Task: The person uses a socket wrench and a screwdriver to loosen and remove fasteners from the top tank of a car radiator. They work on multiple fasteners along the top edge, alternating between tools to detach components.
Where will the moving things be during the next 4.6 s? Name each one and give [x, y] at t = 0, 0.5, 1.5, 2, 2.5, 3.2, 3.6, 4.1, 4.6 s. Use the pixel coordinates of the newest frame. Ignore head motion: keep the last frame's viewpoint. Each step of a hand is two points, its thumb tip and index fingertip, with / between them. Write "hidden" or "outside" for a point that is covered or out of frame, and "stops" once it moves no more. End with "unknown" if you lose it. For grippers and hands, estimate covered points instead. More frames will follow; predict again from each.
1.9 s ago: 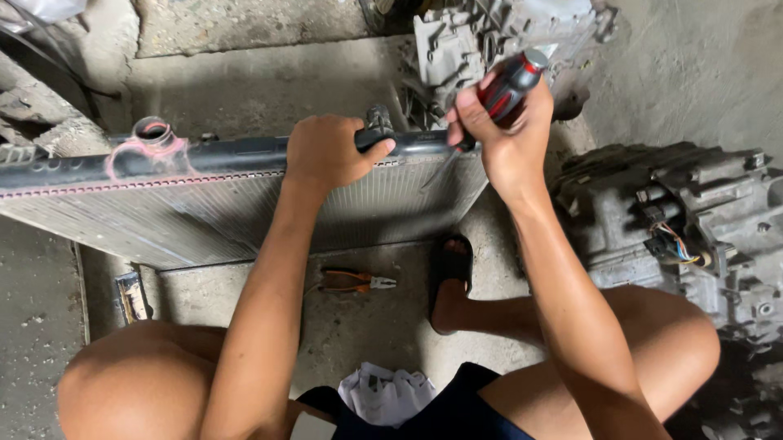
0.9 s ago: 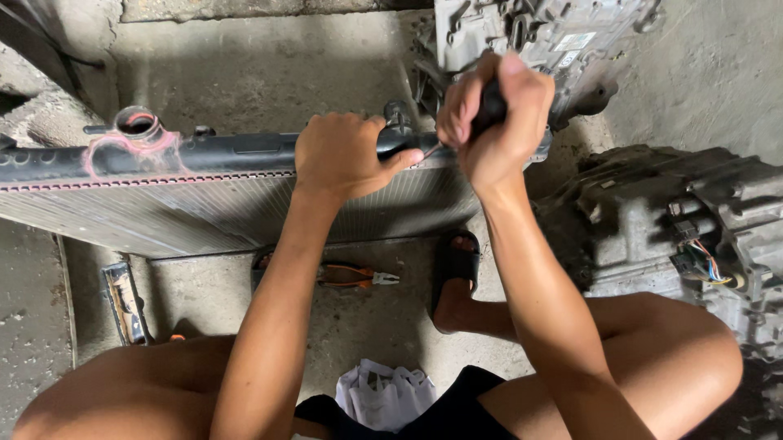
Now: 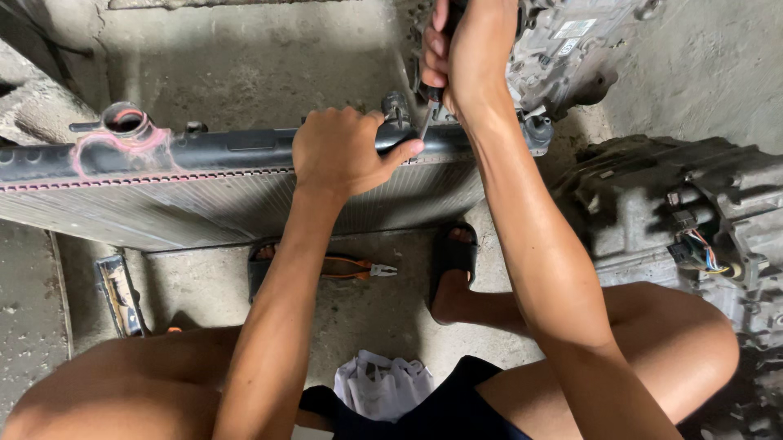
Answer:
red and black screwdriver: [437, 83] [433, 83] [447, 96] [482, 128] [501, 166] [478, 101] [450, 93] [449, 85] [434, 102]
left hand: [424, 152]/[368, 140] [422, 155]/[371, 139] [424, 164]/[373, 137] [428, 173]/[368, 147] [434, 180]/[364, 152] [428, 163]/[370, 136] stops
right hand: outside/[447, 25] outside/[438, 16] [485, 8]/[450, 77] [542, 83]/[486, 128] [551, 148]/[497, 166] [535, 45]/[479, 100] outside/[463, 54] outside/[457, 53] outside/[442, 44]

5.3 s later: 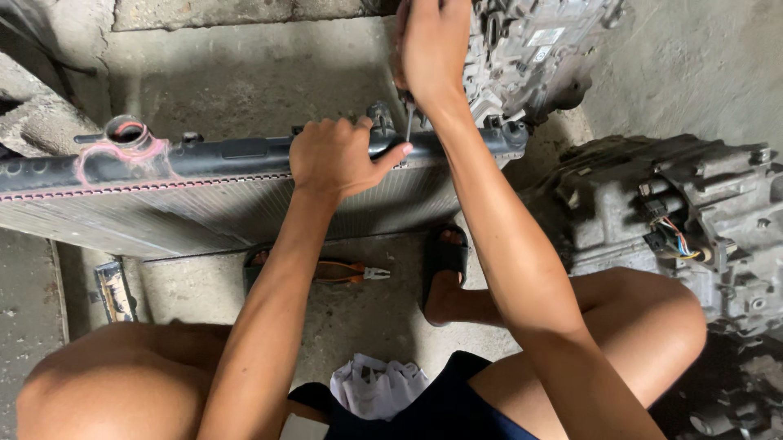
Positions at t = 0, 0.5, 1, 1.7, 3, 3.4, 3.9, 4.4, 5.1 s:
red and black screwdriver: [407, 88] [448, 126] [442, 75] [444, 84] [461, 136] [451, 78] [434, 76] [453, 117] [423, 82]
left hand: [409, 152]/[359, 137] [421, 169]/[352, 151] [420, 161]/[354, 153] [421, 169]/[351, 167] [432, 177]/[390, 109] [434, 162]/[391, 109] [432, 157]/[389, 111] [434, 173]/[391, 110] [428, 153]/[389, 109]
right hand: outside/[403, 31] [477, 93]/[446, 126] [478, 10]/[444, 68] [478, 18]/[445, 77] [496, 103]/[458, 133] [490, 6]/[453, 66] outside/[443, 49] [486, 63]/[453, 111] outside/[423, 36]

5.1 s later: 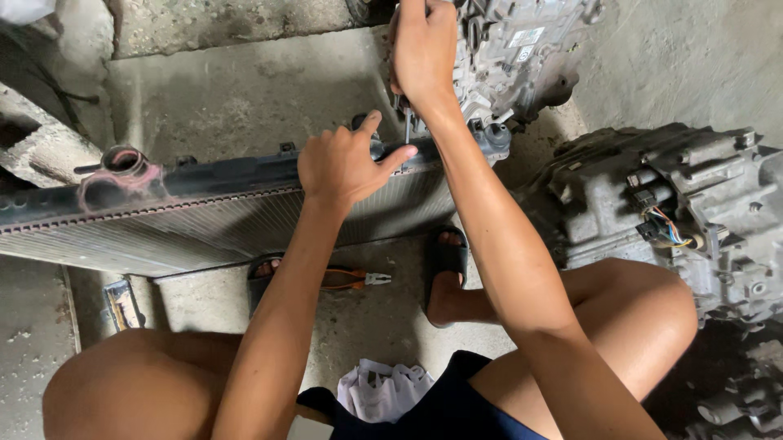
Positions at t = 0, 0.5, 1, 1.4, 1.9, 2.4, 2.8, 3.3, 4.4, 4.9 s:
red and black screwdriver: [403, 88] [428, 118] [419, 80] [414, 85] [416, 84] [420, 86] [429, 88] [417, 91] [399, 82] [386, 88]
left hand: [413, 156]/[374, 116] [419, 172]/[373, 115] [419, 161]/[374, 114] [418, 158]/[374, 113] [418, 165]/[374, 117] [419, 162]/[374, 116] [414, 166]/[374, 116] [411, 164]/[374, 120] [400, 159]/[376, 114] [391, 161]/[373, 123]
right hand: outside/[400, 44] [447, 67]/[428, 115] [443, 5]/[420, 66] outside/[413, 49] [437, 5]/[417, 67] outside/[424, 53] [462, 16]/[431, 74] [449, 9]/[420, 68] [419, 2]/[399, 62] [405, 8]/[387, 66]

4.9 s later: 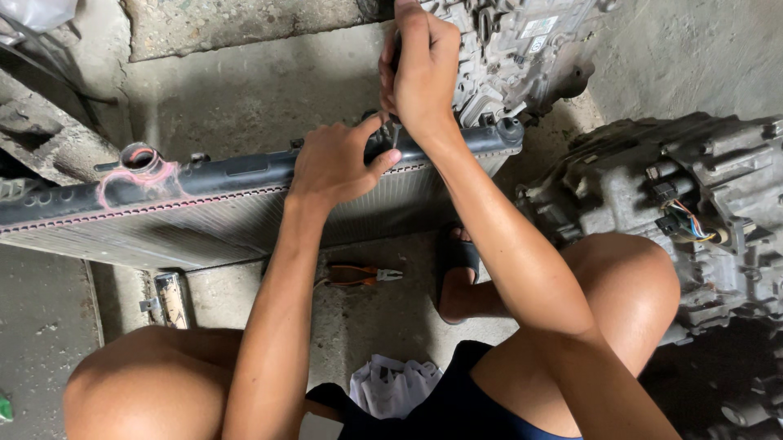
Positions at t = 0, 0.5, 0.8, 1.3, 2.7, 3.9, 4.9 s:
red and black screwdriver: [394, 83] [394, 84] [396, 80] [379, 88] [364, 83] [377, 80] [459, 77]
left hand: [400, 156]/[382, 119] [400, 155]/[383, 117] [398, 150]/[384, 114] [383, 155]/[368, 128] [341, 137]/[322, 137] [358, 155]/[326, 132] [395, 165]/[349, 149]
right hand: [412, 0]/[394, 60] outside/[394, 59] outside/[399, 44] [398, 12]/[380, 72] [367, 0]/[360, 62] outside/[375, 57] [493, 4]/[461, 65]

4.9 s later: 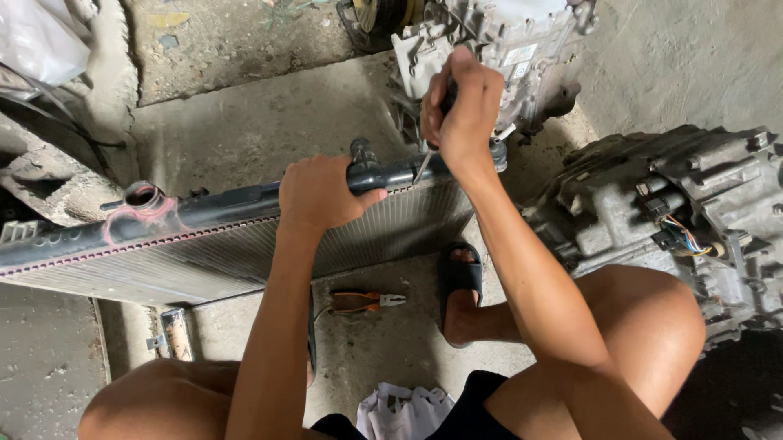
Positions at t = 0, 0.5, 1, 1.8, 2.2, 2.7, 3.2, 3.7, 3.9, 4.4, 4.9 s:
red and black screwdriver: [440, 117] [441, 111] [374, 148] [393, 158] [402, 159] [445, 170] [503, 244] [467, 156] [434, 127] [413, 88] [405, 95]
left hand: [388, 198]/[344, 184] [386, 187]/[346, 176] [343, 104]/[388, 101] [385, 124]/[406, 150] [418, 132]/[433, 125] [474, 158]/[476, 154] [533, 236]/[510, 235] [495, 145]/[478, 168] [461, 105]/[466, 138] [435, 47]/[440, 98] [422, 64]/[430, 112]
right hand: [466, 52]/[442, 106] [467, 33]/[444, 89] [370, 96]/[365, 116] [430, 186]/[431, 149] [422, 182]/[431, 149] [442, 187]/[443, 174] [430, 182]/[432, 146] [445, 139]/[437, 162] [430, 183]/[438, 157] [426, 175]/[445, 147] [425, 180]/[444, 154]

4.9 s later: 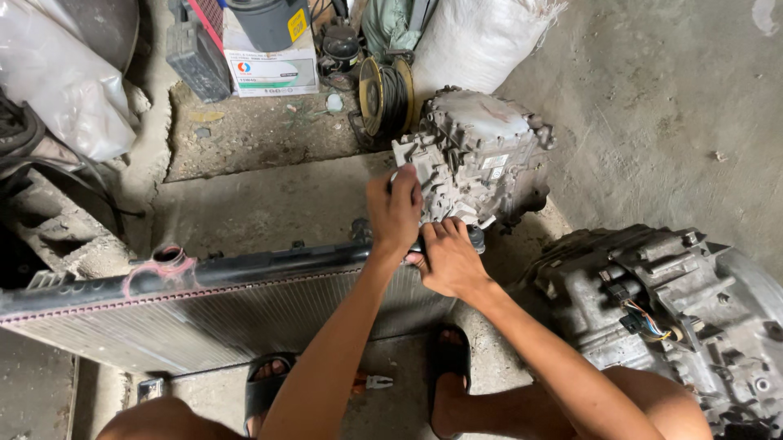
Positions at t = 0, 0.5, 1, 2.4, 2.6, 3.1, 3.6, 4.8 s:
red and black screwdriver: [395, 188] [470, 296] [458, 236] [401, 222] [404, 210] [421, 215] [411, 238] [406, 196]
left hand: [408, 167]/[415, 202] [492, 291]/[471, 285] [480, 233]/[468, 251] [384, 162]/[397, 195] [398, 168]/[407, 204] [443, 201]/[440, 226] [429, 226]/[422, 219] [409, 149]/[414, 185]
right hand: [412, 258]/[429, 237] [406, 262]/[415, 226] [406, 276]/[409, 243] [405, 270]/[415, 239] [407, 266]/[417, 250] [436, 274]/[429, 260] [415, 267]/[420, 258] [396, 258]/[414, 247]

